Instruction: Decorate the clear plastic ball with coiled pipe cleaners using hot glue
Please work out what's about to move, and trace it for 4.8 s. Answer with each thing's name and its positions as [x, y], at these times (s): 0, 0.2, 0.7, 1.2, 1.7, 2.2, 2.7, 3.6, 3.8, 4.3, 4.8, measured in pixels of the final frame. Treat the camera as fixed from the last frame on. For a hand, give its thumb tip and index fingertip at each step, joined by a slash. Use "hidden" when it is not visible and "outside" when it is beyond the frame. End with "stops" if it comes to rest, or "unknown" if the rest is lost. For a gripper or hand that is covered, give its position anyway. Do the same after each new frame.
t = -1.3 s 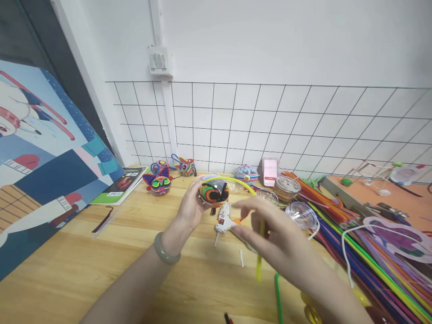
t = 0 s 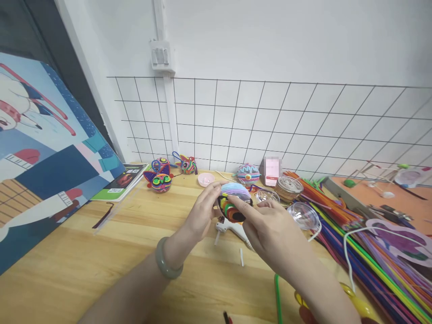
clear plastic ball decorated with colorful coils: [234, 201] [235, 201] [235, 202] [231, 197] [226, 194] [228, 197] [229, 203] [230, 219] stops
yellow pipe cleaner: [227, 195] [227, 196] [229, 196] [233, 194] [232, 198] [231, 198] [234, 204] [236, 216] [236, 218] [236, 228] [256, 221]
left hand: [222, 187]/[228, 182] [223, 188]/[229, 183] [228, 191]/[229, 183] [220, 186]/[224, 180] [213, 181]/[219, 178] [216, 183]/[225, 183] [222, 190]/[232, 194] [231, 201]/[239, 210] [231, 200]/[238, 209] [231, 200]/[236, 210] [230, 198]/[237, 199]
right hand: [248, 215]/[229, 197] [251, 215]/[231, 198] [253, 214]/[234, 198] [249, 211]/[238, 204] [246, 211]/[237, 209] [245, 215]/[232, 206] [250, 219]/[238, 219] [248, 230]/[238, 233] [249, 228]/[246, 238] [246, 228]/[250, 233] [245, 227]/[251, 224]

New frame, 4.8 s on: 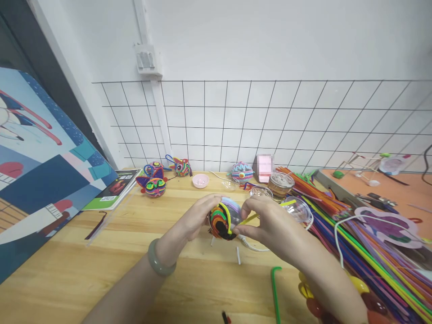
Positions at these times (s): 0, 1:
clear plastic ball decorated with colorful coils: [225, 219] [225, 205]
yellow pipe cleaner: [248, 219] [239, 204]
left hand: [222, 199]/[229, 199] [219, 191]/[225, 188]
right hand: [238, 225]/[243, 222] [233, 206]/[229, 200]

